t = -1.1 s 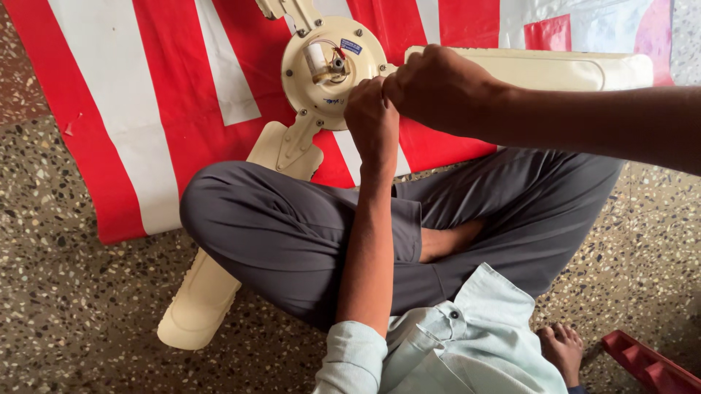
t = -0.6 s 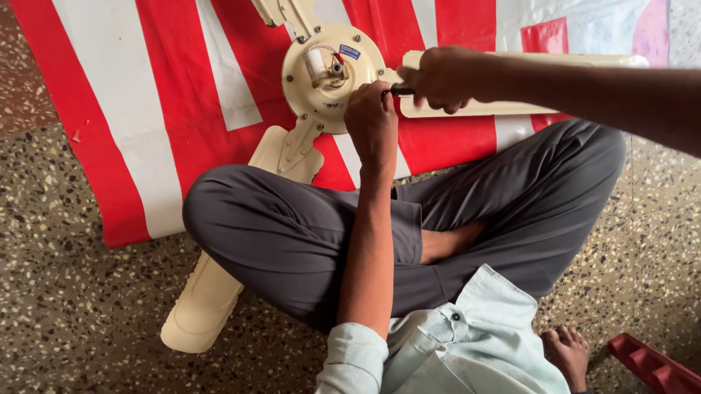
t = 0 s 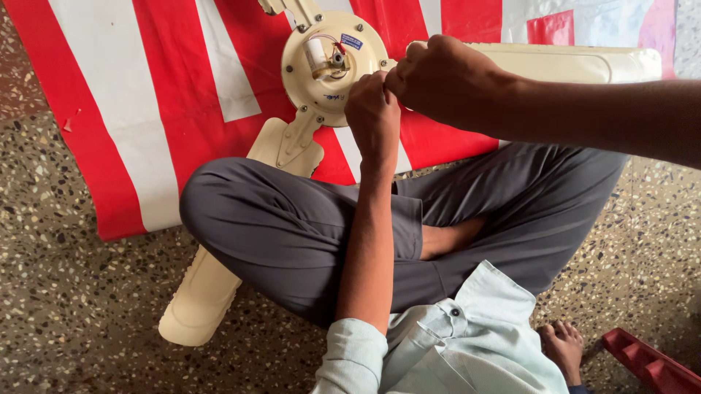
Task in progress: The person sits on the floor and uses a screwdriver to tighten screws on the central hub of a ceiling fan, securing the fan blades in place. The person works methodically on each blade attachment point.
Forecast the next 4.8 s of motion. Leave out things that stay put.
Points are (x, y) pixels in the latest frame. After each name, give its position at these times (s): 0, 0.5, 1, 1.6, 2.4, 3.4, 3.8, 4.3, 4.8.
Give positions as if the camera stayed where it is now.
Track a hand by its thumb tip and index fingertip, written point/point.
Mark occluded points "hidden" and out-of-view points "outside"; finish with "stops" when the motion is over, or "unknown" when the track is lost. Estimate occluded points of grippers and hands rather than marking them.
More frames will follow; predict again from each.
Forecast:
black-handled screwdriver: (402, 81) (400, 82) (399, 81) (399, 80) (399, 81) outside outside outside outside
left hand: (385, 79)/(387, 78) (386, 82)/(387, 81) (387, 81)/(387, 89) (388, 80)/(385, 81) (387, 81)/(387, 82) (397, 87)/(393, 85) (399, 87)/(394, 85) (405, 78)/(401, 73) (394, 78)/(382, 68)
right hand: (421, 85)/(419, 76) (391, 65)/(423, 109) (416, 87)/(412, 81) (404, 74)/(440, 80) (398, 73)/(435, 86) outside outside outside outside

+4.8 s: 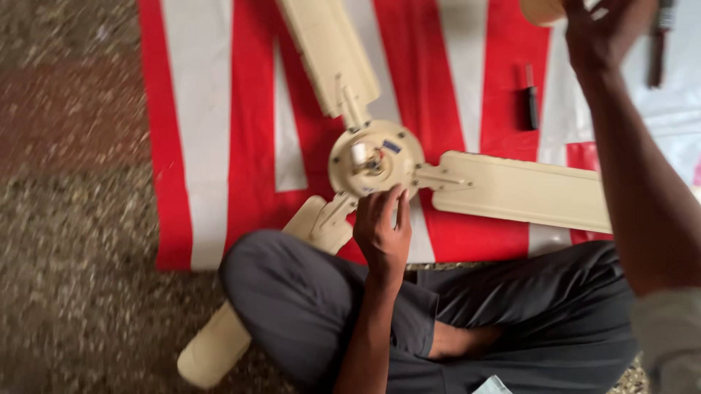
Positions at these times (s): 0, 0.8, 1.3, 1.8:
cream fan canopy cup: (543, 9) (345, 167) (353, 171) (357, 168)
left hand: (403, 193)/(393, 185) (338, 200)/(330, 188) (363, 191)/(327, 174) (387, 187)/(329, 162)
right hand: (565, 16)/outside (363, 177)/(342, 141) (359, 178)/(344, 150) (367, 177)/(350, 148)

